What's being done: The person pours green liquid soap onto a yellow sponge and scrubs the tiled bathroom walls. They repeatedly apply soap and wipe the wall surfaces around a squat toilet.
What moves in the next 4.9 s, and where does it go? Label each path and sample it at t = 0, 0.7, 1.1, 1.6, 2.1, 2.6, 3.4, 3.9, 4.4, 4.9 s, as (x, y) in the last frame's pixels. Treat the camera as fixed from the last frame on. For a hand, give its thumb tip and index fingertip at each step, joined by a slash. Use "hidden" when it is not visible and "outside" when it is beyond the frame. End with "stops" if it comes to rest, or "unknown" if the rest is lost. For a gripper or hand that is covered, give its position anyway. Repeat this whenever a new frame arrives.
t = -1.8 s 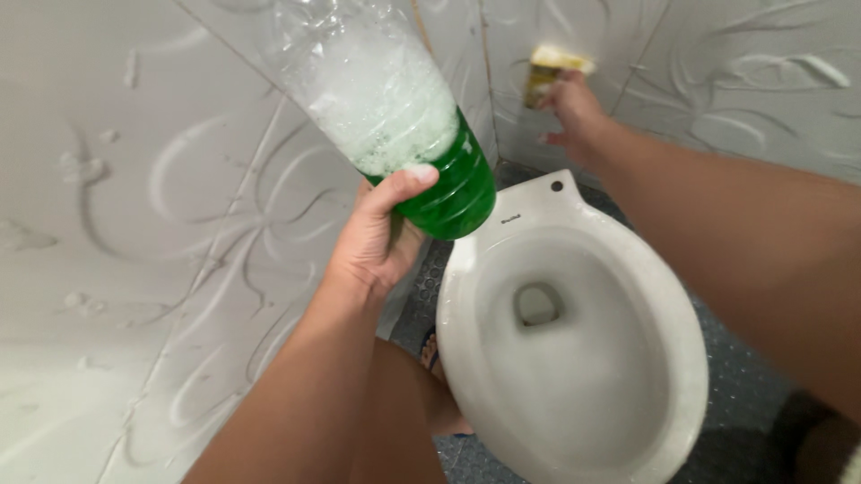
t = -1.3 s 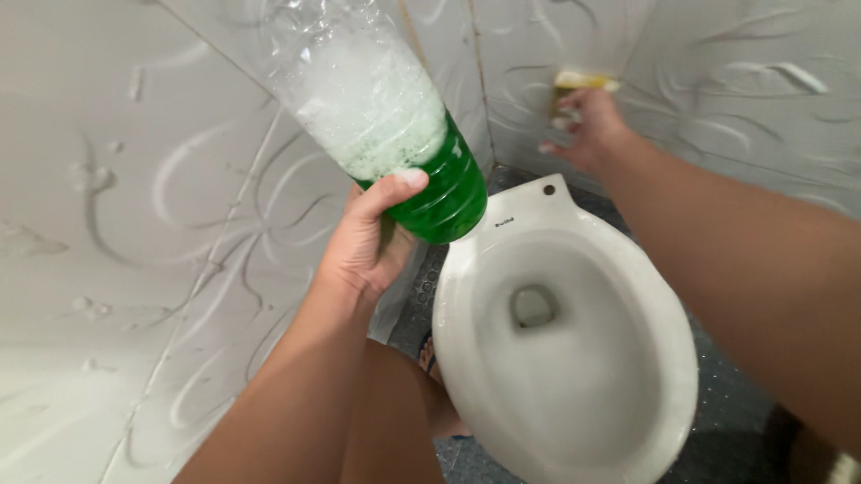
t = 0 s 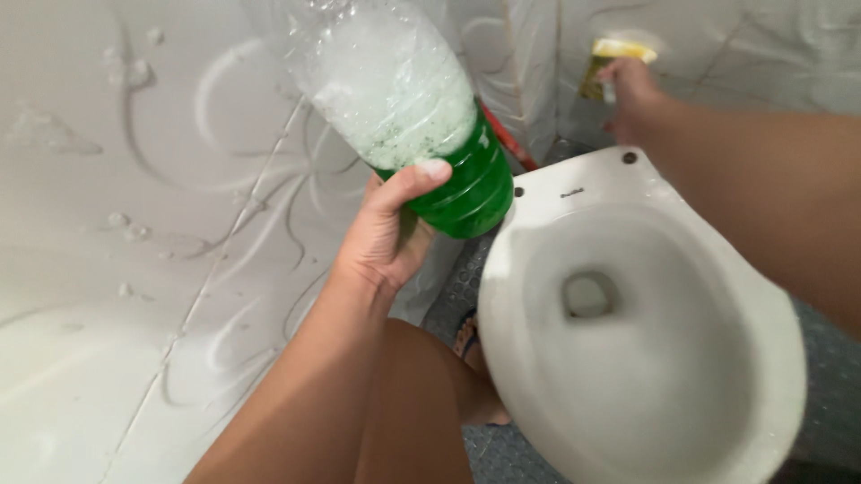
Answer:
clear bottle of green soap: (396, 91) (591, 57) (622, 74) (628, 58) outside outside outside outside (67, 18) (96, 27)
yellow sponge: (612, 65) (835, 117) outside outside outside outside outside outside outside outside
left hand: (439, 170)/(452, 121) (620, 186)/(627, 126) (656, 211)/(660, 149) (671, 207)/(667, 131) (679, 212)/(668, 121) (595, 198)/(595, 83) (530, 198)/(555, 75) (290, 170)/(350, 83) (158, 196)/(231, 106) (169, 194)/(232, 105)
right hand: (599, 75)/(605, 71) (824, 128)/(831, 111) outside outside outside outside outside outside outside outside

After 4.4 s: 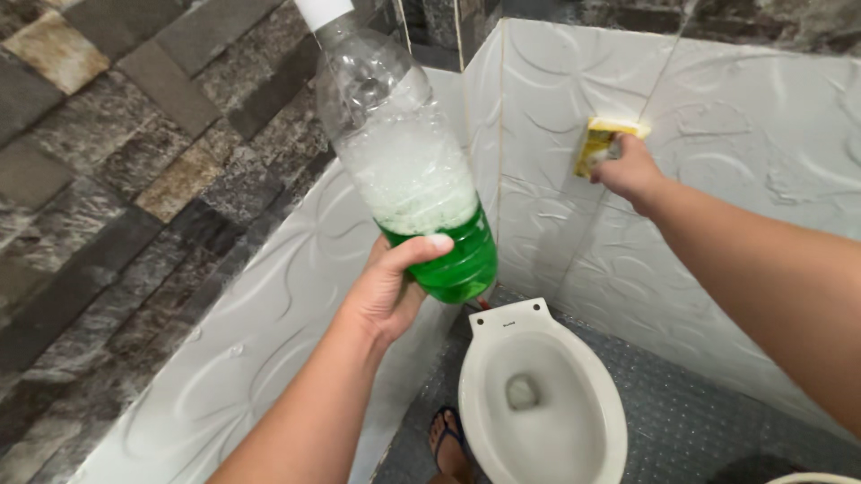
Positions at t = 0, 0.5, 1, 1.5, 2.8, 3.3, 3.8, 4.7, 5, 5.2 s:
clear bottle of green soap: (405, 159) (399, 163) (446, 168) (520, 166) (849, 213) outside outside outside (844, 240) (845, 242)
yellow sponge: (605, 145) (550, 95) (593, 186) (707, 215) outside outside outside outside outside outside
left hand: (442, 241)/(446, 204) (432, 244)/(435, 205) (469, 241)/(472, 212) (543, 243)/(545, 213) outside/(850, 273) outside outside outside outside/(850, 289) outside/(846, 290)
right hand: (594, 166)/(612, 132) (543, 124)/(561, 86) (575, 214)/(592, 188) (679, 233)/(721, 214) outside outside outside outside outside outside

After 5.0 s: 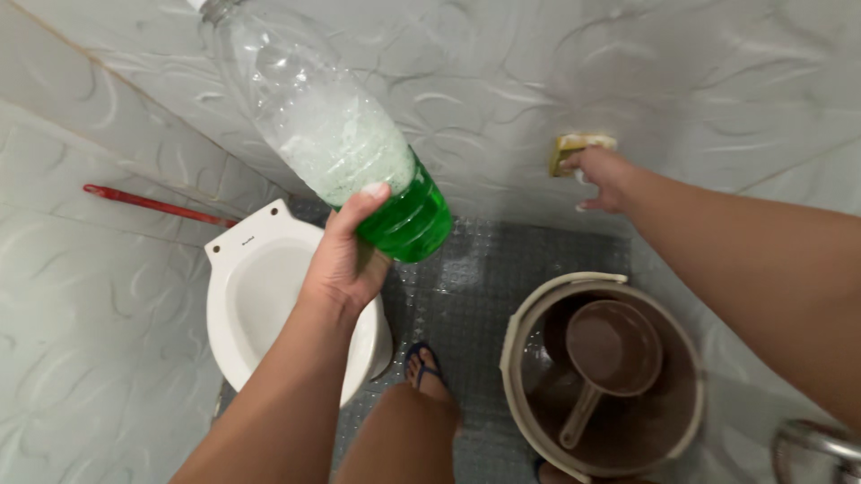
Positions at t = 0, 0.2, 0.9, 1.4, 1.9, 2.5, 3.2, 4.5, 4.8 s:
clear bottle of green soap: (332, 129) (347, 129) (353, 119) (337, 122) (331, 121) (357, 31) outside hidden hidden
yellow sponge: (577, 152) (539, 147) (570, 164) (477, 147) (605, 141) (697, 16) outside outside hidden
left hand: (379, 191)/(390, 169) (390, 190)/(397, 169) (394, 182)/(400, 161) (380, 181)/(387, 159) (381, 186)/(392, 163) (436, 172)/(441, 112) (393, 235)/(421, 73) (244, 158)/outside (83, 177)/(240, 8)
right hand: (560, 164)/(572, 151) (537, 162)/(542, 147) (553, 172)/(560, 161) (465, 163)/(479, 146) (600, 143)/(604, 132) (702, 30)/outside outside outside unknown

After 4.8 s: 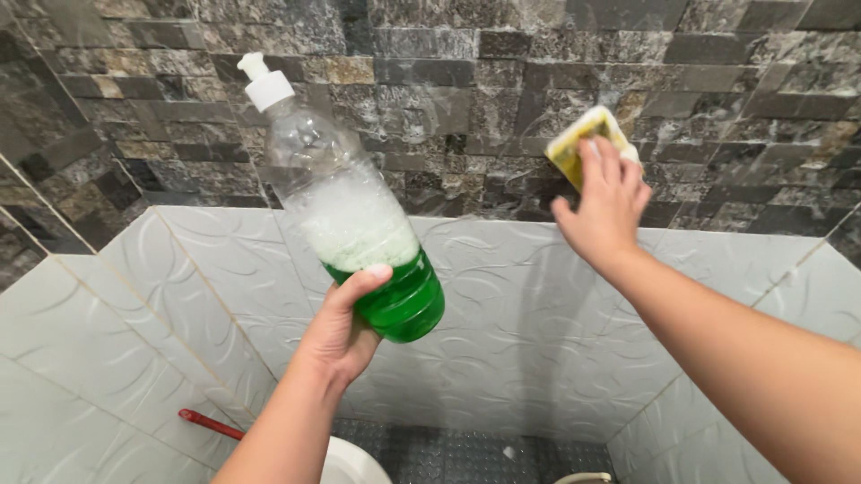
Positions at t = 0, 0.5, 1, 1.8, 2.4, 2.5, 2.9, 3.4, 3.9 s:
clear bottle of green soap: (350, 215) (347, 221) (351, 223) (434, 235) (450, 252) (457, 243) (465, 216) (455, 185) (356, 199)
yellow sponge: (591, 148) (590, 84) (593, 94) (747, 87) (717, 145) (722, 98) (822, 41) (621, 113) (554, 88)
left hand: (383, 270)/(391, 249) (379, 277)/(389, 256) (385, 280)/(396, 258) (478, 297)/(468, 269) (502, 315)/(483, 281) (506, 306)/(489, 275) (508, 277)/(497, 254) (489, 245)/(487, 227) (393, 257)/(403, 238)
right hand: (558, 206)/(582, 141) (592, 146)/(585, 96) (613, 138)/(623, 103) (743, 123)/(782, 88) (698, 157)/(765, 140) (694, 123)/(762, 91) (785, 79)/(852, 42) (639, 150)/(634, 106) (578, 123)/(562, 86)

